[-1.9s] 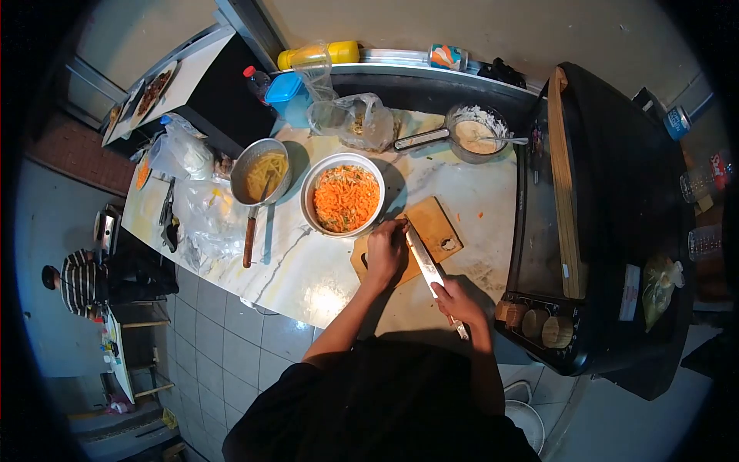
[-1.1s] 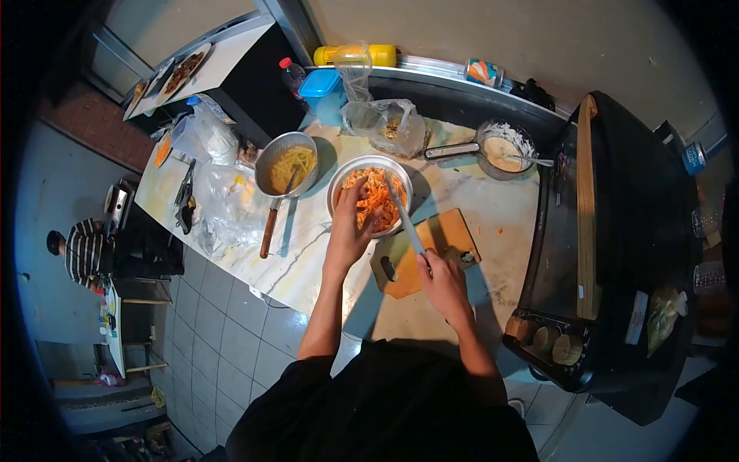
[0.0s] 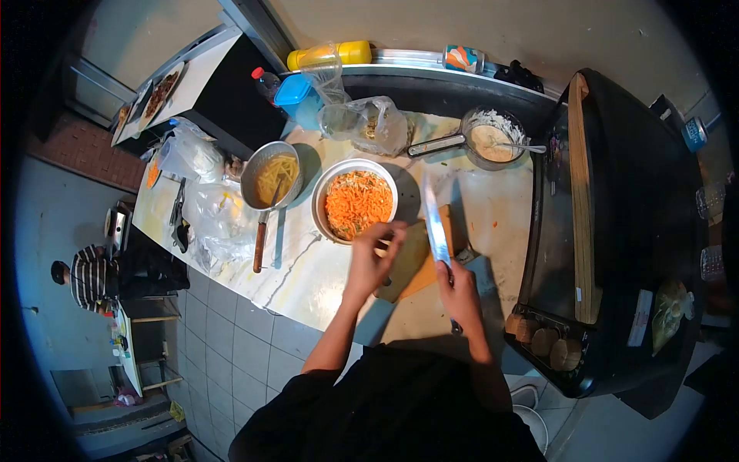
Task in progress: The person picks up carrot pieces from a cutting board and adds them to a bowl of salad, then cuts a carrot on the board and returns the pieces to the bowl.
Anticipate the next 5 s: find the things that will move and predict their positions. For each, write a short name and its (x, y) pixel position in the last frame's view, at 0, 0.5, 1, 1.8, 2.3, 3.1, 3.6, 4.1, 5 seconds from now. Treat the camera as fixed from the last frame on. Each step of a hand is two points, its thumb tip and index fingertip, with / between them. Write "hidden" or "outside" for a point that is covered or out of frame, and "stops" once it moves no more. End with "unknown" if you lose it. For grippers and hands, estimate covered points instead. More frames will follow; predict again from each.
large kitchen knife: (441, 248) (454, 272) (442, 278) (394, 222) (414, 228) (446, 260) (442, 272) stops
small bunch of carrot pieces: hidden hidden hidden hidden hidden (331, 201) (412, 250) (418, 240) (421, 250)
left hand: (401, 235)/(402, 224) (431, 253)/(429, 236) (426, 249)/(425, 235) (336, 212)/(332, 198) (369, 222)/(371, 215) (339, 198)/(338, 192) (417, 249)/(413, 250) (417, 237)/(415, 235) (418, 243)/(416, 243)
right hand: (438, 260)/(441, 264) (459, 291)/(462, 292) (448, 291)/(448, 295) (401, 242)/(409, 248) (421, 248)/(427, 258) (448, 274)/(451, 280) (438, 299)/(446, 286) (440, 292)/(448, 269) (434, 301)/(441, 289)

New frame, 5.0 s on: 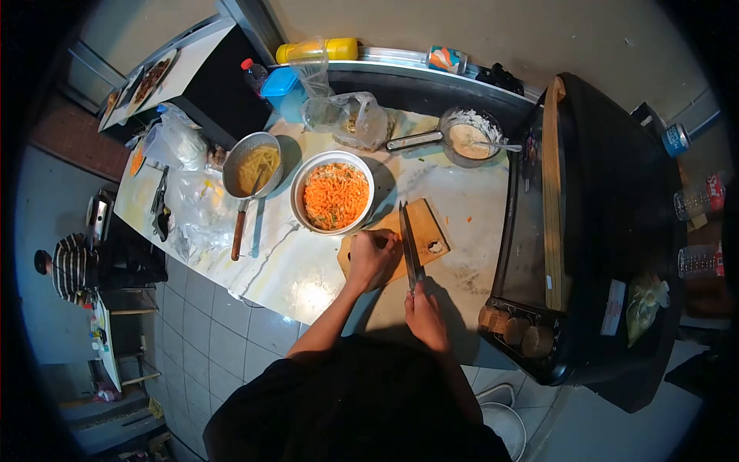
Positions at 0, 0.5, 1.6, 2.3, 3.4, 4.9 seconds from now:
large kitchen knife: (412, 263) (409, 262) (405, 256) (406, 251) (406, 253) (407, 246)
right hand: (408, 292)/(415, 281) (406, 289)/(416, 279) (404, 290)/(410, 284) (408, 283)/(413, 271) (400, 283)/(415, 269) (405, 275)/(419, 259)

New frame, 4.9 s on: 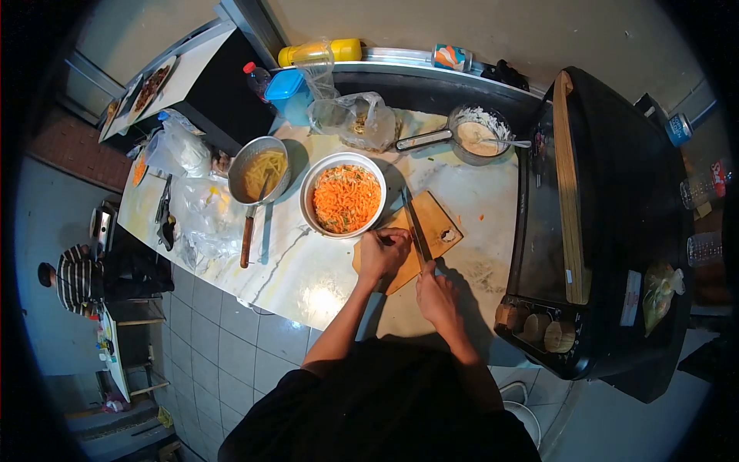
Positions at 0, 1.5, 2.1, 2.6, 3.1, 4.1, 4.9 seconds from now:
large kitchen knife: (420, 247) (419, 251) (420, 254) (433, 250) (424, 259) (423, 261) (372, 227)
small bunch of carrot pieces: (410, 237) (408, 236) (406, 237) (407, 236) (409, 230) (408, 232) (330, 203)
left hand: (405, 233)/(405, 234) (403, 234)/(404, 233) (403, 234)/(402, 235) (403, 233)/(402, 229) (408, 230)/(404, 221) (407, 233)/(407, 220) (331, 201)/(328, 193)
right hand: (419, 276)/(433, 259) (419, 278)/(428, 272) (419, 278)/(428, 278) (430, 278)/(439, 277) (419, 284)/(427, 287) (416, 286)/(421, 294) (376, 254)/(388, 259)

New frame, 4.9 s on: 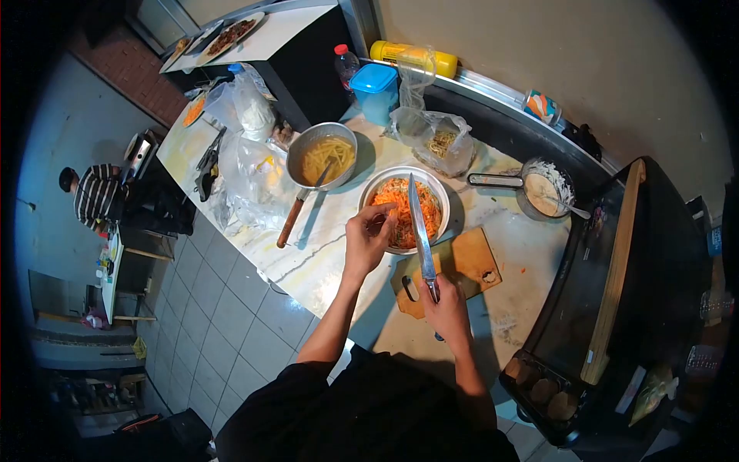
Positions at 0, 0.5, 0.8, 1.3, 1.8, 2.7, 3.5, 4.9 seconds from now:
large kitchen knife: (425, 252) (436, 247) (435, 247) (461, 255) (486, 289) (465, 269) stops
left hand: (393, 214)/(393, 204) (396, 209)/(388, 210) (392, 209)/(392, 204) (406, 223)/(407, 213) (455, 275)/(456, 271) (394, 211)/(396, 203) (405, 217)/(411, 210) (399, 217)/(407, 202)
right hand: (421, 279)/(430, 286) (431, 275)/(442, 285) (433, 276)/(444, 285) (453, 287)/(462, 298) (475, 315)/(479, 324) (455, 298)/(462, 305) (459, 286)/(464, 298) (456, 290)/(463, 300)

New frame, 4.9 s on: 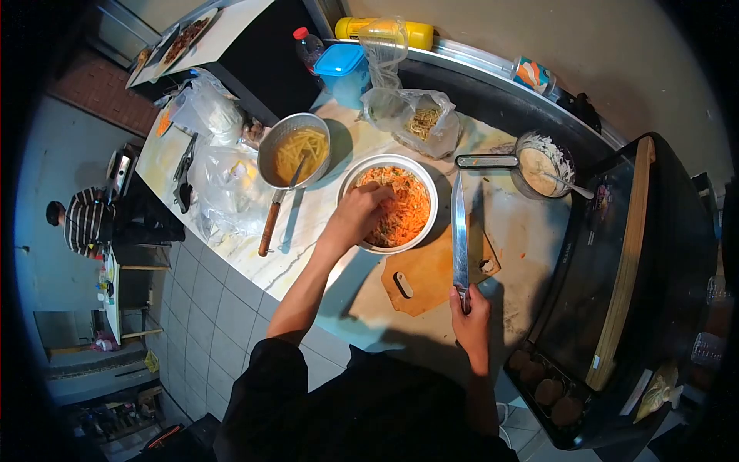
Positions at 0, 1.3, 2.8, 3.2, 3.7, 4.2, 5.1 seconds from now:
left hand: (382, 211)/(390, 194) (395, 217)/(401, 200) (399, 210)/(407, 200) (385, 203)/(397, 187) (380, 202)/(393, 184) (376, 217)/(374, 195) (367, 194)/(361, 167)

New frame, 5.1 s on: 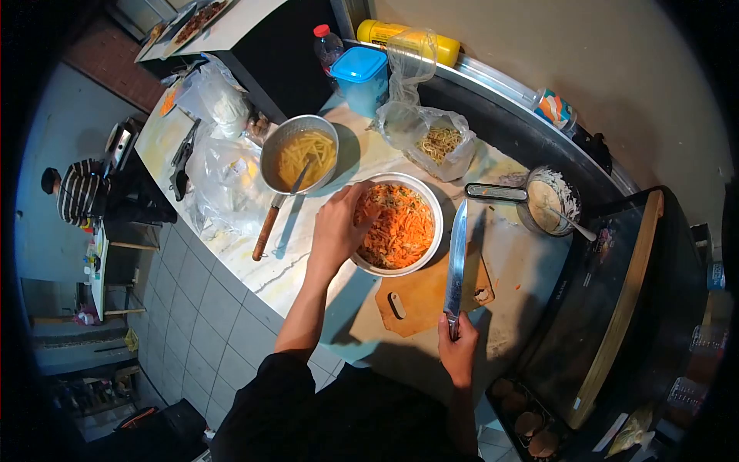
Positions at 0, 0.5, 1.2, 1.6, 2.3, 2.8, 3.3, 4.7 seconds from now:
left hand: (372, 213)/(370, 184) (386, 223)/(394, 208) (387, 226)/(395, 213) (385, 212)/(399, 193) (387, 207)/(400, 190) (385, 221)/(395, 203) (399, 224)/(401, 221) (409, 254)/(424, 239)

